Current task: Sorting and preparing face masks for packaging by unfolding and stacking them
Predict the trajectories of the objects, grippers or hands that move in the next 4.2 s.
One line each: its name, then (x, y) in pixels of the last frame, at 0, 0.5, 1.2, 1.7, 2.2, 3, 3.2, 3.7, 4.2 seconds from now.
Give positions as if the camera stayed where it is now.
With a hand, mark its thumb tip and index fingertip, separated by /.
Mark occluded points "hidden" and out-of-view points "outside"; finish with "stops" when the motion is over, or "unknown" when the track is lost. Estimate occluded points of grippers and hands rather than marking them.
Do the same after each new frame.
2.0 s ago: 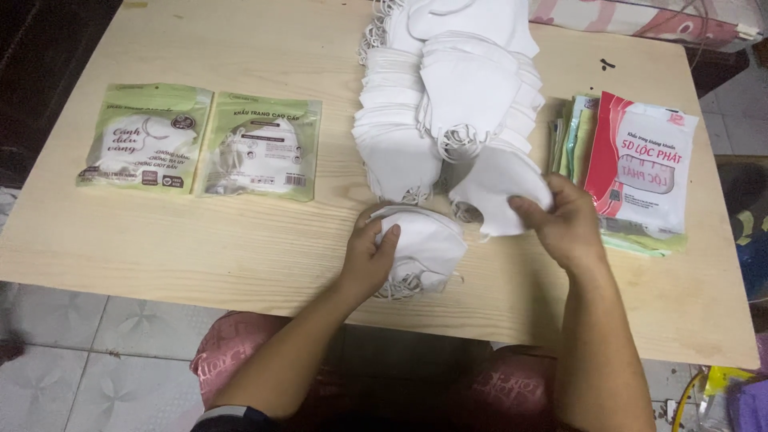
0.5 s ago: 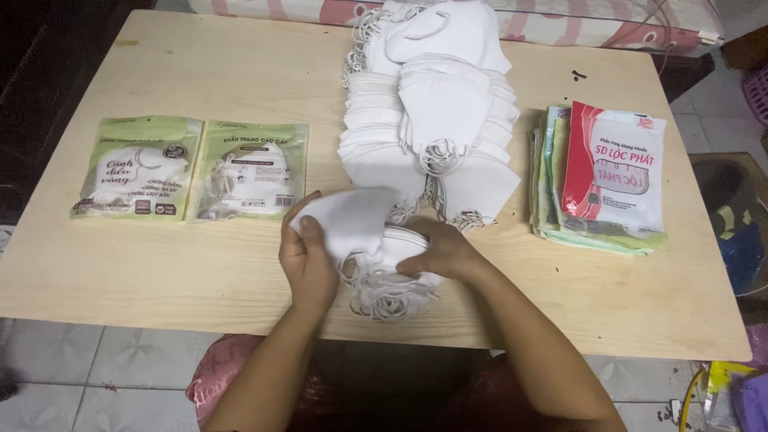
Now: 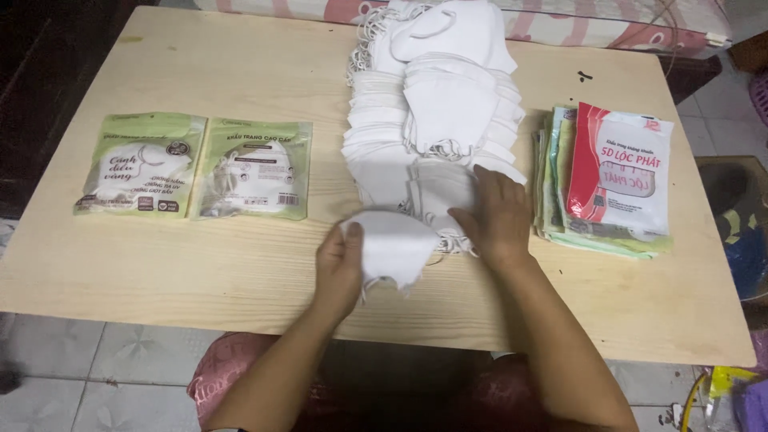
stack of white face masks: (391, 246) (405, 256) (397, 257) (409, 262) (408, 259) (401, 255) (393, 249) (391, 262) (405, 265)
white face mask: hidden (456, 206) (428, 255) (416, 263) hidden hidden hidden hidden hidden
white face mask: hidden hidden hidden hidden (451, 206) (455, 203) (464, 212) (426, 263) (415, 265)
left hand: (355, 221)/(373, 221) (374, 232)/(389, 230) (372, 227)/(388, 227) (377, 231)/(397, 234) (379, 233)/(397, 234) (370, 228)/(387, 226) (360, 226)/(377, 224) (373, 227)/(391, 224) (382, 237)/(398, 233)
right hand: (454, 213)/(476, 168) (471, 204)/(471, 195) (437, 236)/(442, 232) (424, 242)/(427, 239) (454, 213)/(468, 193) (477, 205)/(477, 197) (490, 210)/(504, 199) (434, 246)/(434, 234) (431, 244)/(432, 238)

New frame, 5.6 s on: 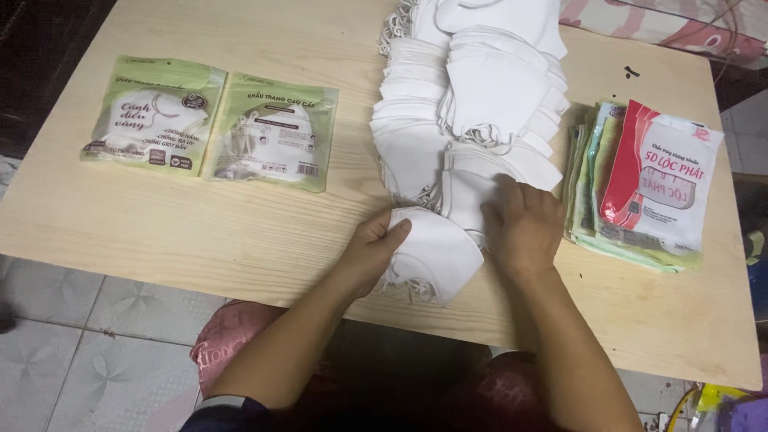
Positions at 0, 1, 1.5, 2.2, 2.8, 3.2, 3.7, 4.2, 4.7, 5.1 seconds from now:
stack of white face masks: (432, 253) (427, 252) (429, 250) (426, 247) (418, 244) (411, 241) (427, 243) (423, 240) (418, 240) (424, 255)
white face mask: (480, 196) (439, 251) hidden hidden hidden hidden hidden hidden hidden hidden
white face mask: hidden hidden (475, 195) (506, 195) (504, 247) (459, 243) (432, 244) hidden hidden hidden
white face mask: hidden hidden hidden hidden (472, 277) (490, 257) (514, 232) (490, 258) (515, 230) (448, 265)
left hand: (407, 222)/(417, 217) (407, 216)/(421, 216) (406, 219)/(417, 214) (401, 216)/(412, 211) (398, 216)/(408, 211) (396, 210)/(407, 204) (405, 214)/(413, 207) (396, 210)/(403, 201) (400, 217)/(405, 201) (414, 225)/(424, 227)
right hand: (491, 208)/(504, 181) (451, 237)/(454, 234) (485, 206)/(505, 187) (543, 193)/(555, 192) (523, 226)/(524, 218) (474, 219)/(479, 215) (445, 228)/(449, 228) (501, 250)/(527, 220) (543, 227)/(548, 217) (451, 246)/(453, 234)

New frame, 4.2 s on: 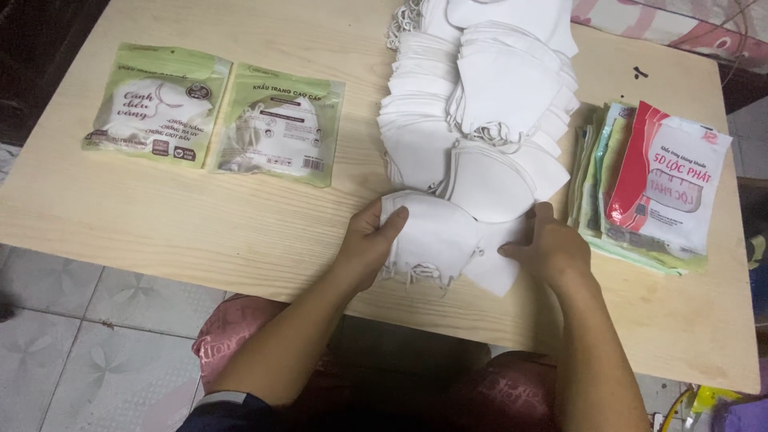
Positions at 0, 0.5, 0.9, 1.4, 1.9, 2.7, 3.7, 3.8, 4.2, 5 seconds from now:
stack of white face masks: (430, 236) (425, 236) (431, 252) (436, 256) (436, 240) (429, 234) (413, 228) (412, 233) (428, 235) (432, 240)
white face mask: (496, 256) (523, 229) (455, 263) hidden hidden hidden hidden hidden hidden hidden
white face mask: hidden hidden hidden hidden hidden (491, 179) (471, 228) (454, 234) (435, 237) (439, 243)
left hand: (403, 206)/(410, 197) (407, 213)/(412, 197) (422, 222)/(431, 223) (428, 224)/(435, 222) (424, 226)/(403, 178) (411, 221)/(422, 214) (396, 195)/(414, 205) (390, 191)/(412, 206) (400, 200)/(417, 215) (409, 206)/(423, 218)
right hand: (507, 248)/(534, 218) (551, 226)/(556, 216) (457, 243)/(459, 231) (445, 236)/(457, 219) (443, 239)/(455, 202) (508, 201)/(515, 188) (504, 204)/(518, 192) (488, 215)/(496, 208) (470, 220)/(477, 215) (466, 223)/(471, 217)

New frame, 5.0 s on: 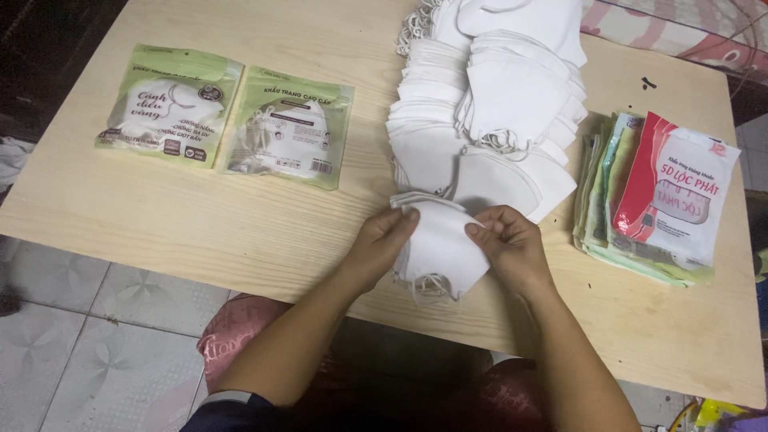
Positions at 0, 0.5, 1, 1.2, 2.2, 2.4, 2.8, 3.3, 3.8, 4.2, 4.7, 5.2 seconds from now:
white face mask: hidden (491, 187) (498, 180) (503, 180) (443, 239) hidden hidden hidden hidden hidden hidden hidden
white face mask: hidden hidden hidden hidden hidden (494, 186) (497, 186) (520, 201) (446, 241) hidden hidden hidden
white face mask: hidden hidden hidden hidden hidden hidden hidden hidden hidden (492, 186) (497, 186) (514, 229)
left hand: (416, 210)/(429, 222) (410, 216)/(420, 218) (409, 206)/(420, 210) (406, 211)/(408, 211) (411, 212)/(428, 212) (404, 207)/(421, 205) (401, 205)/(417, 202) (400, 205)/(415, 202) (409, 210)/(425, 204) (408, 206)/(422, 201) (402, 204)/(415, 202) (406, 210)/(420, 205)
right hand: (471, 229)/(477, 223) (499, 213)/(524, 182) (527, 200)/(532, 193) (536, 193)/(540, 184) (481, 221)/(482, 221) (515, 203)/(533, 175) (524, 196)/(534, 191) (557, 194)/(568, 191) (469, 224)/(475, 222) (511, 197)/(520, 183) (528, 196)/(536, 190) (549, 224)/(562, 207)

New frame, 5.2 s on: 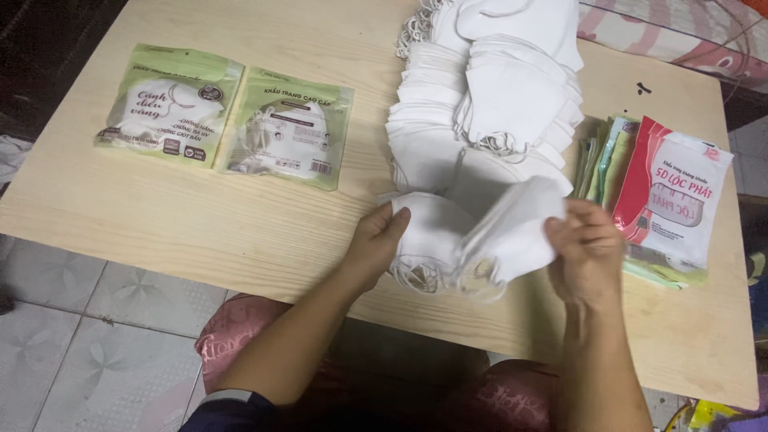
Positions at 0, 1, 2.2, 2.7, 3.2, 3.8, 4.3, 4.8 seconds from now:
white face mask: (514, 230) (469, 221) hidden hidden hidden hidden hidden hidden
white face mask: hidden hidden (489, 187) (490, 187) (507, 187) (443, 242) hidden hidden
white face mask: hidden hidden hidden hidden hidden hidden (495, 188) (524, 200)
left hand: (407, 210)/(420, 206) (409, 208)/(424, 209) (412, 214)/(422, 208) (411, 220)/(397, 179) (409, 218)/(421, 214) (410, 218)/(414, 227) stops
right hand: (547, 225)/(560, 208) (520, 207)/(518, 202) (501, 214)/(528, 182) (515, 204)/(527, 192) (563, 188)/(565, 187) (472, 228)/(473, 223) (511, 212)/(539, 182) (572, 196)/(584, 195)

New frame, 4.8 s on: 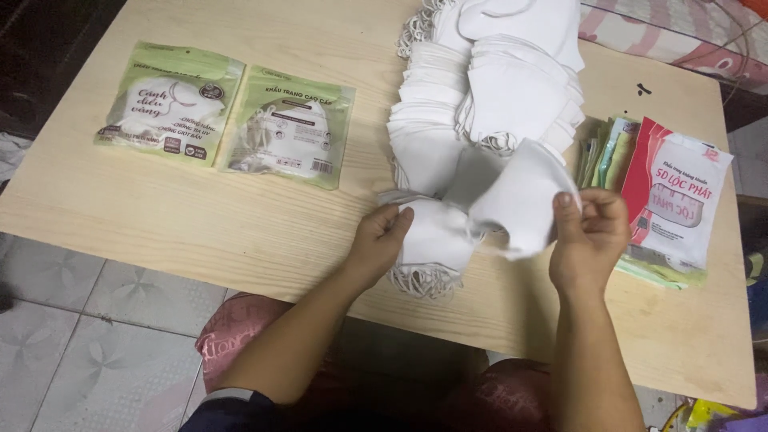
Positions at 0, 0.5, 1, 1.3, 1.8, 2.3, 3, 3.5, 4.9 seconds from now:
white face mask: (524, 199) (449, 243) (440, 244) hidden hidden hidden hidden hidden hidden
white face mask: hidden hidden hidden (489, 187) (494, 184) (470, 228) hidden hidden hidden
white face mask: hidden hidden hidden hidden hidden hidden (487, 182) (490, 186) (448, 245)
left hand: (402, 212)/(411, 222) (407, 204)/(423, 223) (411, 211)/(420, 226) (410, 202)/(420, 203) (413, 208)/(424, 194) (406, 206)/(425, 210) (409, 208)/(425, 207) (408, 210)/(422, 205) (417, 217)/(427, 213)
right hand: (572, 196)/(584, 194) (472, 224)/(479, 221) (469, 220)/(477, 217) (501, 209)/(528, 182) (529, 193)/(536, 192) (496, 211)/(501, 204) (508, 198)/(520, 191) (520, 198)/(530, 194) (477, 222)/(479, 217)

